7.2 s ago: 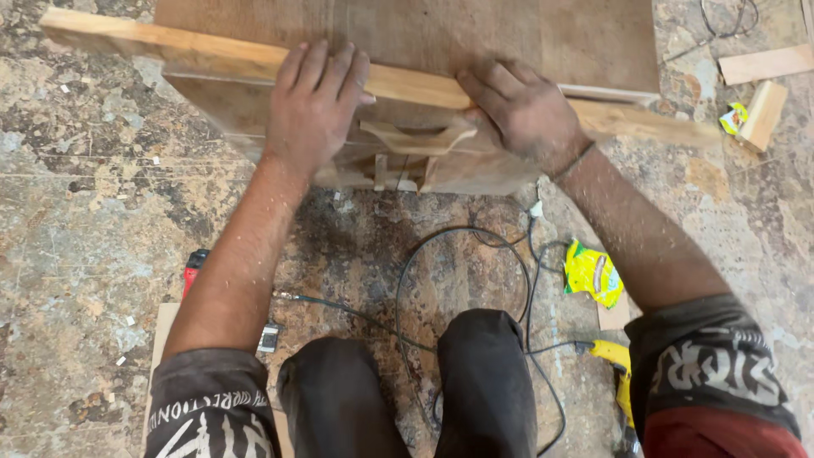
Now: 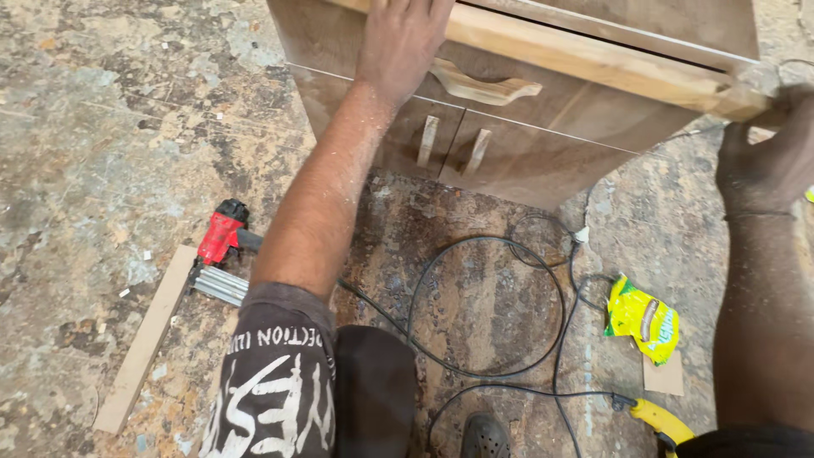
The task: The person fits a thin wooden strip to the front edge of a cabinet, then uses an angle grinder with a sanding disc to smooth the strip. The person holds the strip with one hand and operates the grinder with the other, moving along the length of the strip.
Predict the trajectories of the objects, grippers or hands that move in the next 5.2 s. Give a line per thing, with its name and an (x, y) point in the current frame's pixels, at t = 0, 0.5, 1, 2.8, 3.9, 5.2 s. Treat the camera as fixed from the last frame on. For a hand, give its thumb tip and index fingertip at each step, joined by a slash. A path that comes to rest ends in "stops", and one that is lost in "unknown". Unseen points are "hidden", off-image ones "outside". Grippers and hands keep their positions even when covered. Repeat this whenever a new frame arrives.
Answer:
thin wooden strip: (496, 33) (451, 14) (442, 10) (427, 46) (396, 88) (448, 29)
right hand: (743, 115)/(764, 100) (749, 107)/(754, 77) (742, 95)/(745, 59) (646, 154)/(671, 138) (492, 178)/(505, 160) (661, 80)/(681, 57)

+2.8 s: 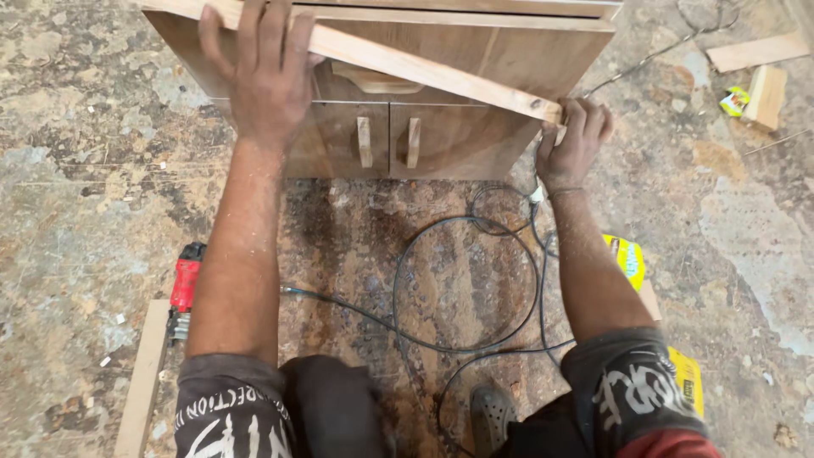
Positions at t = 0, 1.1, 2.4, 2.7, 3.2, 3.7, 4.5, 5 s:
thin wooden strip: (324, 42) (308, 86) (345, 24) (354, 30) (359, 38) (351, 30) (373, 45) (367, 43)
right hand: (545, 95)/(561, 76) (419, 149)/(427, 130) (540, 28)/(552, 4) (547, 37)/(557, 16) (540, 40)/(558, 15) (545, 42)/(555, 11) (552, 49)/(559, 23) (549, 51)/(556, 21)

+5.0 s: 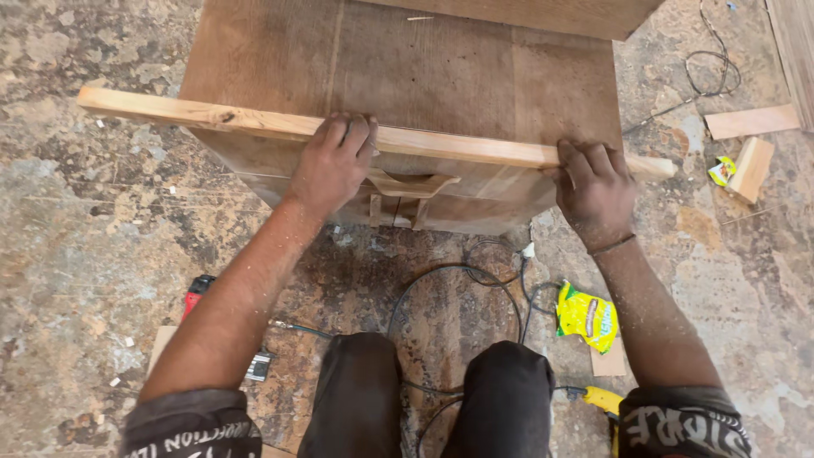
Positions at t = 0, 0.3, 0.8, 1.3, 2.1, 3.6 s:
thin wooden strip: (384, 139) (388, 143) (389, 149) (380, 147) (375, 156) (376, 159)
left hand: (362, 150)/(368, 121) (368, 154)/(368, 121) (374, 158)/(371, 123) (374, 156)/(369, 124) (376, 165)/(373, 137) (340, 155)/(344, 136)
right hand: (553, 167)/(562, 146) (554, 170)/(562, 150) (558, 174)/(561, 151) (482, 177)/(498, 149) (438, 165)/(437, 144) (408, 176)/(412, 146)

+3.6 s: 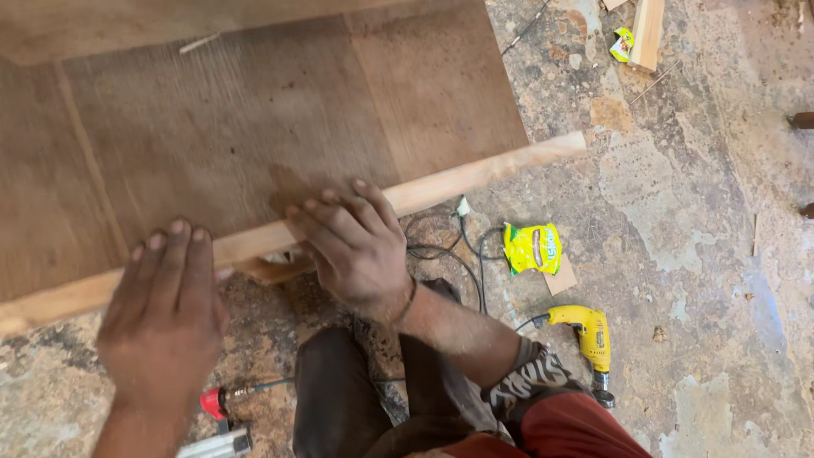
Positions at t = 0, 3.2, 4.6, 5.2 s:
thin wooden strip: (254, 242) hidden (276, 347) (271, 333)
left hand: (205, 258)/(197, 232) (171, 354)/(110, 349) (257, 359)/(243, 332) (236, 341)/(225, 323)

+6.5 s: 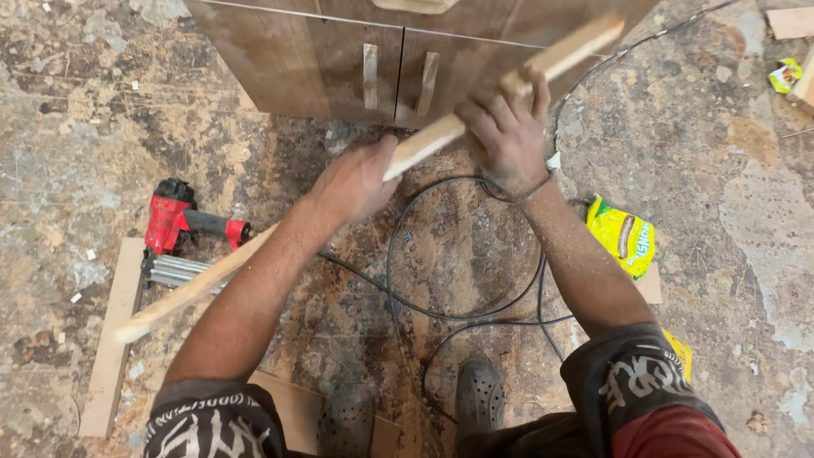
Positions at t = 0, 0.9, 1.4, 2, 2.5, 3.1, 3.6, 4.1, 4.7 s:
thin wooden strip: (401, 158) outside hidden hidden hidden hidden hidden hidden hidden
left hand: (396, 180)/(392, 150) outside unknown
right hand: (450, 112)/(453, 99) outside unknown

